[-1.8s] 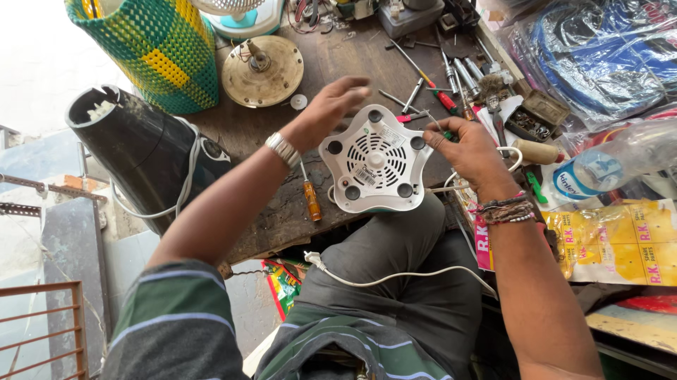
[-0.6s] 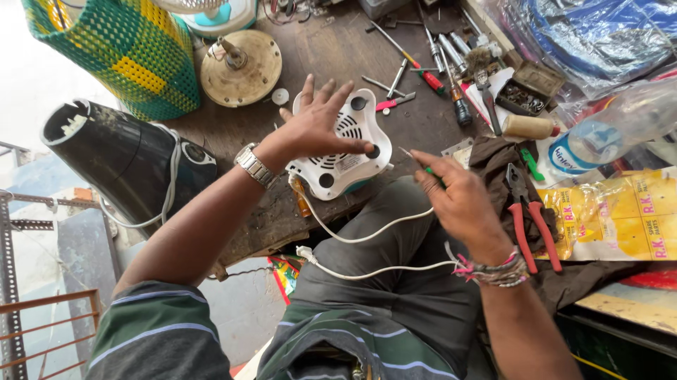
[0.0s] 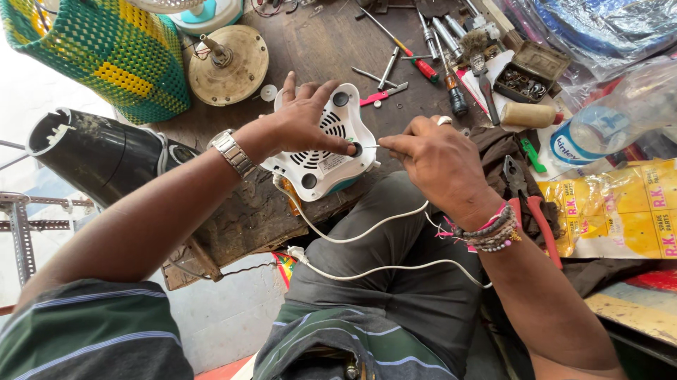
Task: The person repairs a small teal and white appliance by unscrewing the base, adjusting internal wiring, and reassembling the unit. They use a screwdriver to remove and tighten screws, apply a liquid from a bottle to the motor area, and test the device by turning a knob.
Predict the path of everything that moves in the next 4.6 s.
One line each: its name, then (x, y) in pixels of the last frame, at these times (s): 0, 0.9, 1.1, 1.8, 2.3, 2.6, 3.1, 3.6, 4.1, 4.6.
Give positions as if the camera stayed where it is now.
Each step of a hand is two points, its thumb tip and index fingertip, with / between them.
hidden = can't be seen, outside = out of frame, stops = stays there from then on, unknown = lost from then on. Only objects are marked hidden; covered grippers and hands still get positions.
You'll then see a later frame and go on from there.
small green-handled screwdriver: (389, 148) hidden hidden (386, 147) (396, 150) (388, 148) hidden hidden hidden (392, 131)
left hand: (351, 158)/(336, 83) (353, 166)/(339, 87) (355, 167)/(337, 90) (356, 152)/(332, 85) (354, 150)/(331, 83) (353, 150)/(330, 82) (350, 156)/(333, 84) (353, 145)/(331, 83) (363, 150)/(326, 89) (365, 146)/(323, 87)
right hand: (392, 155)/(382, 145) (369, 151)/(372, 149) (370, 153)/(373, 149) (399, 148)/(398, 153) (390, 158)/(390, 147) (392, 155)/(388, 147) (377, 146)/(372, 145) (367, 157)/(371, 155) (389, 146)/(388, 147) (374, 144)/(381, 138)

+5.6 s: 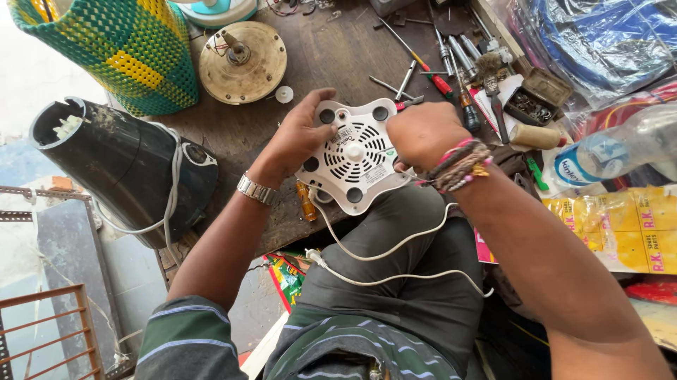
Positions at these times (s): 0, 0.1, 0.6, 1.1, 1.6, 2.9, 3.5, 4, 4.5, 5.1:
teal and white mixer base with cord: (355, 153) (357, 155) (352, 151) (352, 152) (349, 152) (366, 121) (353, 119) (364, 121) (371, 115) (361, 109)
small green-handled screwdriver: hidden hidden hidden hidden (413, 127) (388, 161) (368, 155) hidden hidden (366, 145)
left hand: (337, 129)/(336, 94) (336, 135)/(338, 96) (334, 130)/(334, 96) (331, 131)/(333, 98) (323, 130)/(310, 87) (343, 154)/(346, 116) (334, 153)/(282, 117) (345, 156)/(310, 129) (350, 152)/(307, 125) (340, 143)/(293, 87)
right hand: (409, 163)/(417, 154) (410, 158)/(414, 145) (397, 163)/(403, 136) (402, 163)/(411, 151) (395, 154)/(417, 133) (394, 173)/(389, 157) (380, 161)/(368, 154) (380, 158)/(373, 159) (375, 160)/(374, 157) (371, 151)/(370, 145)

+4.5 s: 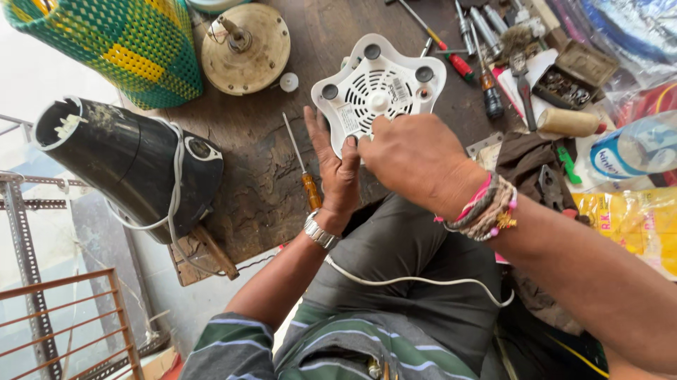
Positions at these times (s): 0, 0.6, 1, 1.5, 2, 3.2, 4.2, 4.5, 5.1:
small green-handled screwdriver: hidden (369, 137) (368, 135) (365, 130) hidden hidden (388, 98) (388, 97) (456, 64)
left hand: (353, 143)/(309, 112) (343, 133)/(292, 70) (344, 135)/(327, 59) (344, 129)/(304, 71) (348, 135)/(304, 76) (358, 140)/(341, 64) (355, 140)/(352, 137) (362, 126)/(364, 118) (429, 102)/(414, 31)
right hand: (379, 153)/(380, 149) (374, 143)/(374, 136) (379, 141)/(374, 133) (381, 133)/(371, 132) (375, 139)/(364, 138) (398, 100)/(412, 98) (386, 100)/(395, 97) (389, 100)/(398, 98) (439, 43)/(455, 35)

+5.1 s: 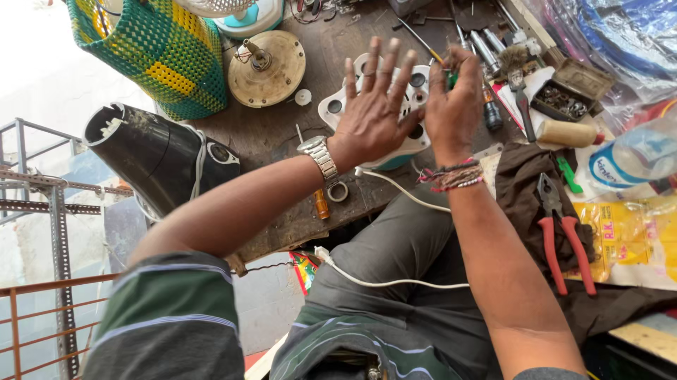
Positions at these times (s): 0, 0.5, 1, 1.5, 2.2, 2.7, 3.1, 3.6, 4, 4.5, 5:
teal and white mixer base with cord: (379, 111) (378, 107) (374, 105) (381, 112) (378, 115) (380, 135) (374, 136) (374, 144) (377, 144) stops
small green-handled screwdriver: (451, 77) (430, 59) (435, 61) (433, 57) (433, 65) (428, 195) (370, 117) (369, 105) (373, 107) (380, 112) (388, 117)
left hand: (426, 111)/(411, 49) (432, 131)/(425, 61) (405, 206)/(457, 131) (361, 144)/(355, 134) (364, 151)/(347, 163) (338, 96)/(347, 95) (340, 98)/(354, 84) (351, 102)/(367, 89) (353, 102)/(371, 90) stops
right hand: (434, 59)/(449, 52) (425, 65)/(420, 82) (433, 62)/(428, 64) (424, 59)/(423, 74) (425, 62)/(424, 76) (406, 187)/(421, 181) (377, 123)/(372, 115) (376, 113)/(371, 102) (381, 112)/(375, 102) (374, 109)/(366, 102) (384, 123)/(386, 112)

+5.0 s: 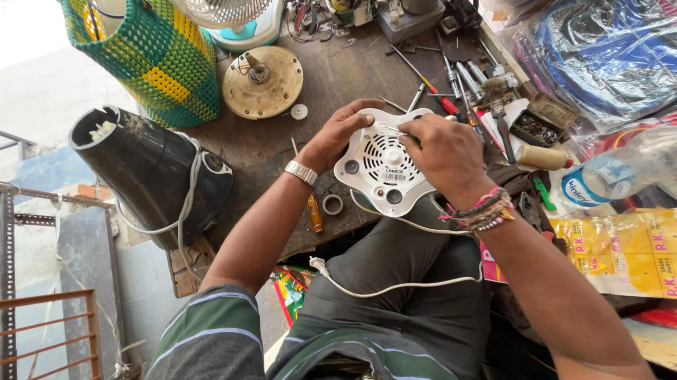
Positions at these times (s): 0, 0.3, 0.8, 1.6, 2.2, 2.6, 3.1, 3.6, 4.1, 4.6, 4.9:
small green-handled screwdriver: (406, 134) (397, 132) (394, 131) hidden hidden (394, 130) (410, 128) (403, 127) (386, 126) (402, 133) (398, 134)
right hand: (402, 139)/(404, 129) (389, 136)/(391, 127) (387, 135)/(391, 127) (376, 128)/(377, 126) (390, 134)/(394, 132) (388, 135)/(395, 132) (399, 131)/(400, 123) (393, 131)/(395, 123) (390, 128)/(390, 123) (395, 139)/(396, 131) (390, 135)/(391, 128)

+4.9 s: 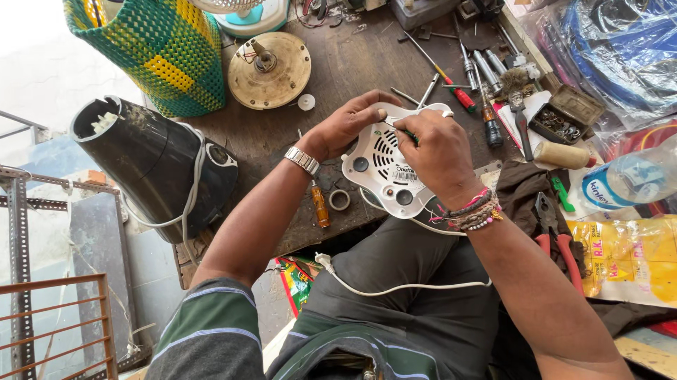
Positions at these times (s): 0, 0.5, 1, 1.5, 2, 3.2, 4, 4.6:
teal and white mixer base with cord: (399, 157) (406, 158) (408, 161) (408, 161) (406, 157) (401, 153) (415, 123) (418, 131)
small green-handled screwdriver: (406, 132) (484, 145) (477, 174) (470, 172) (468, 170) (472, 195) (522, 153) (445, 110)
left hand: (386, 112)/(400, 104) (388, 119)/(401, 111) (387, 124)/(387, 113) (432, 120)/(432, 116) (429, 117)/(430, 111) (372, 108)/(379, 107) (370, 143)/(385, 148) (363, 157)/(393, 183)
right hand: (398, 133)/(399, 126) (458, 139)/(463, 131) (450, 178)/(462, 160) (447, 177)/(457, 162) (446, 175)/(455, 163) (455, 187)/(449, 185) (477, 142)/(501, 114) (429, 120)/(428, 89)

